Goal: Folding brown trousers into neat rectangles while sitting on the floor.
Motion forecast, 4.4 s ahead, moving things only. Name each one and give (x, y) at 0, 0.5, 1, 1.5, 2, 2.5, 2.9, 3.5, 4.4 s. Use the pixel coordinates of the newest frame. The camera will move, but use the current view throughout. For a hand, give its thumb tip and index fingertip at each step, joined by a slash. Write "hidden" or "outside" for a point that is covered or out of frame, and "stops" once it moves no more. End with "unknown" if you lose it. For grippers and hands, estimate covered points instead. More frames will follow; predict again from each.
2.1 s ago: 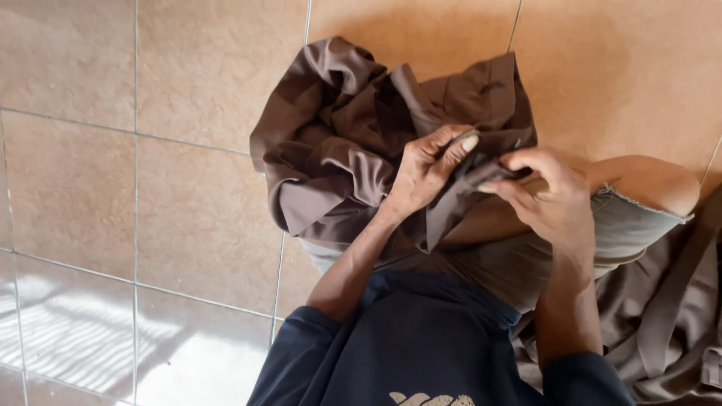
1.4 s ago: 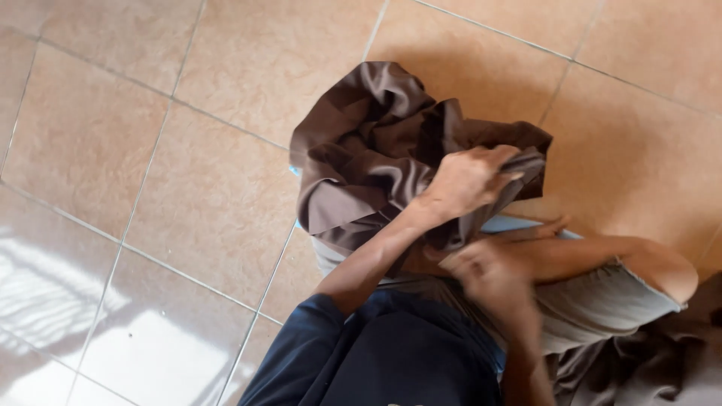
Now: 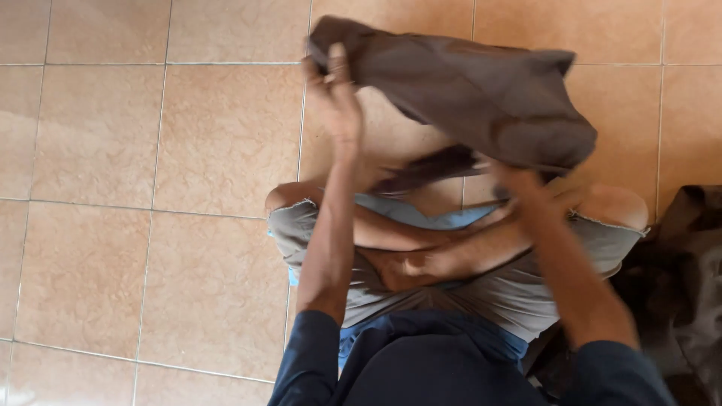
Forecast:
brown trousers: (474, 96) (481, 107) (470, 106) (462, 113) (462, 115) (459, 125) (460, 125) (471, 122) (377, 113)
left hand: (336, 51)/(338, 48) (324, 137)/(318, 148) (297, 96)/(295, 101) (292, 141)/(291, 145) (293, 133)/(290, 141) (288, 137)/(289, 139) (287, 138)/(285, 136) (317, 134)/(273, 133) (290, 80)/(286, 61)
right hand: (473, 171)/(470, 167) (476, 174)/(467, 149) (521, 174)/(513, 170) (488, 139)/(498, 99) (503, 175)/(501, 174) (504, 180)/(498, 176) (503, 179)/(501, 173) (504, 157)/(506, 159) (486, 117)/(485, 108)

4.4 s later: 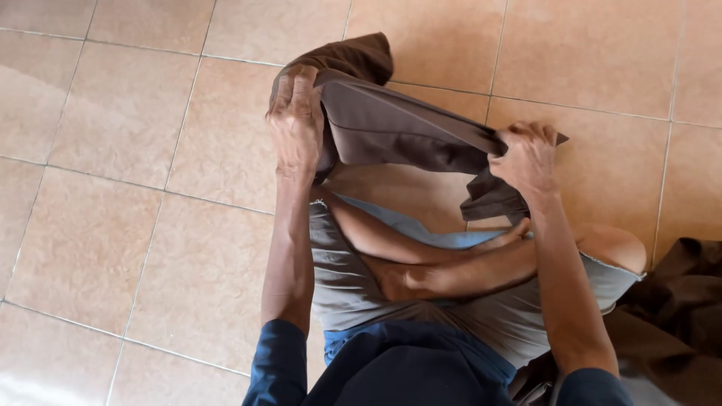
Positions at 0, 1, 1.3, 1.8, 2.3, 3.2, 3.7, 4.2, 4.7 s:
brown trousers: (395, 130) (426, 116) (409, 131) (398, 123) (394, 118) (391, 128) (393, 138) (394, 134) (384, 133)
left hand: (319, 88)/(319, 69) (291, 147)/(296, 142) (313, 172)/(306, 161) (334, 180)/(333, 151) (372, 172)/(373, 173) (378, 180)/(375, 179) (390, 170)/(378, 158) (397, 177)/(386, 145) (392, 175)/(379, 143)
right hand: (497, 148)/(497, 139) (502, 190)/(504, 166) (485, 203)/(483, 175) (467, 190)/(473, 172) (528, 157)/(534, 154) (526, 180)/(536, 181) (536, 196)/(546, 202) (435, 174)/(442, 145) (485, 161)/(511, 134)

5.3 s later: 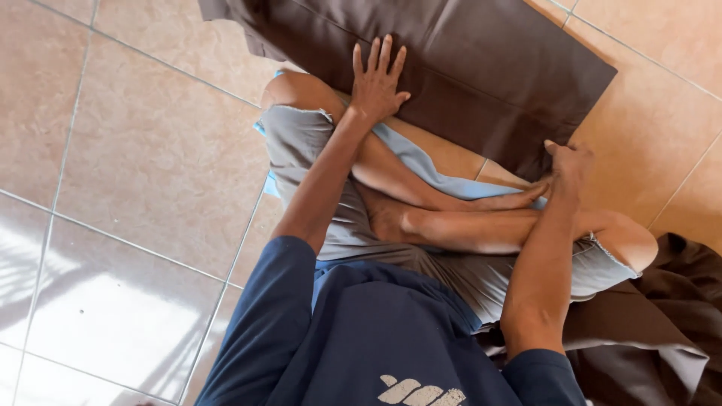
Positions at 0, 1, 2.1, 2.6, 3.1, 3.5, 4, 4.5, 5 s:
brown trousers: (434, 62) (419, 54) (439, 57) (440, 51) (419, 36) (397, 33) (400, 35) (456, 61) (461, 62)
left hand: (411, 91)/(402, 45) (436, 114)/(435, 86) (468, 120)/(459, 108) (544, 133)/(529, 129) (412, 72)/(399, 64) (386, 77)/(377, 71) (386, 77)/(377, 72) (450, 105)/(441, 102) (436, 97)/(435, 88)
right hand: (549, 143)/(560, 150) (563, 113)/(567, 111) (577, 139)/(604, 142) (585, 133)/(602, 142) (560, 125)/(557, 131) (524, 106)/(528, 113) (521, 106)/(523, 115) (577, 146)/(582, 155) (579, 147)/(585, 155)

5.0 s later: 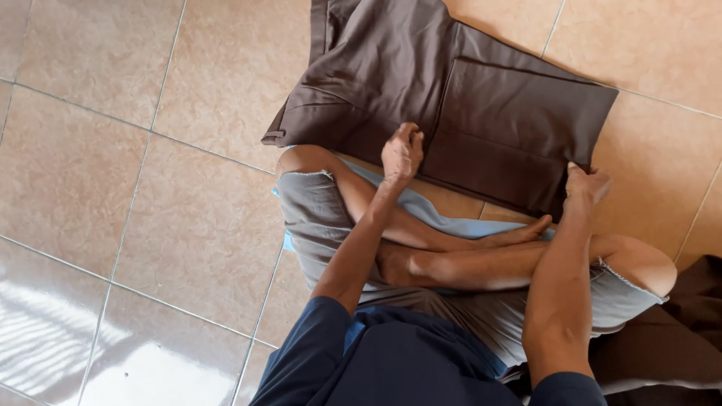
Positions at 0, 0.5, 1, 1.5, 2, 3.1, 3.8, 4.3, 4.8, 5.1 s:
brown trousers: (440, 104) (440, 107) (449, 102) (452, 100) (439, 92) (461, 98) stops
left hand: (418, 137)/(416, 130) (421, 141)/(408, 122) (427, 149)/(421, 127) (417, 126)/(404, 96) (325, 115)/(325, 129) (382, 108)/(350, 83) (468, 141)/(460, 112) (468, 140)/(463, 113) (487, 146)/(482, 117) (483, 150)/(494, 125)
right hand: (575, 164)/(583, 171) (590, 164)/(597, 170) (594, 162)/(616, 172) (568, 151)/(613, 144) (478, 151)/(516, 127) (495, 153)/(535, 131) (496, 164)/(537, 136) (573, 178)/(601, 180) (613, 177)/(650, 171) (578, 165)/(608, 153)

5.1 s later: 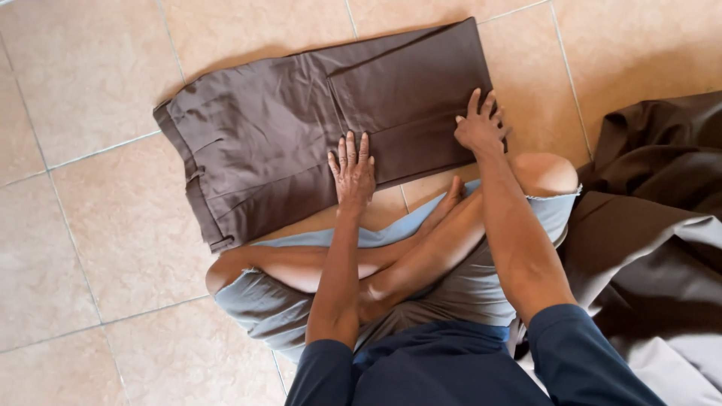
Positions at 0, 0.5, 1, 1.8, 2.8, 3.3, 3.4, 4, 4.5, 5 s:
brown trousers: (327, 124) (344, 122) (331, 137) (270, 136) (329, 125) (317, 132) (316, 129) (318, 128) (240, 117) (319, 117)
left hand: (372, 158)/(365, 135) (371, 164)/(370, 145) (372, 168)/(372, 160) (320, 185)/(333, 170) (268, 155)/(260, 162) (263, 174)/(258, 180) (263, 172)/(251, 181) (276, 171)/(252, 156) (267, 117)/(263, 107) (329, 197)/(311, 182)
right hand: (461, 118)/(479, 94) (505, 104)/(517, 91) (479, 59)/(487, 39) (356, 132)/(371, 134) (402, 118)/(412, 122) (353, 133)/(362, 103) (352, 135)/(363, 104) (349, 125)/(371, 102) (346, 56)/(296, 14) (374, 162)/(382, 168)

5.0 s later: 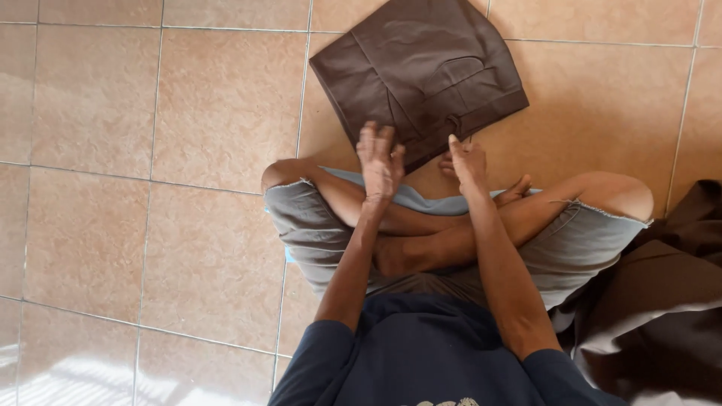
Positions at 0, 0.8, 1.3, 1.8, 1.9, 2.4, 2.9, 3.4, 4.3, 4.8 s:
brown trousers: (420, 73) (412, 73) (409, 75) (414, 79) (420, 78) (450, 76) (444, 77) (460, 90) stops
left hand: (399, 153)/(389, 132) (376, 150)/(369, 146) (368, 150)/(367, 149) (371, 147)/(361, 153) (372, 150)/(365, 153) (359, 91)/(337, 84) (440, 166)/(435, 171) (372, 132)/(363, 130) (364, 133)/(359, 131) (364, 135)/(357, 126)
right hand: (453, 136)/(456, 147) (404, 155)/(394, 151) (396, 153)/(388, 151) (427, 142)/(428, 155) (429, 141)/(434, 151) (493, 128)/(512, 132) (527, 55)/(527, 30) (518, 146)/(527, 149) (501, 175)/(509, 177) (504, 177)/(511, 180)

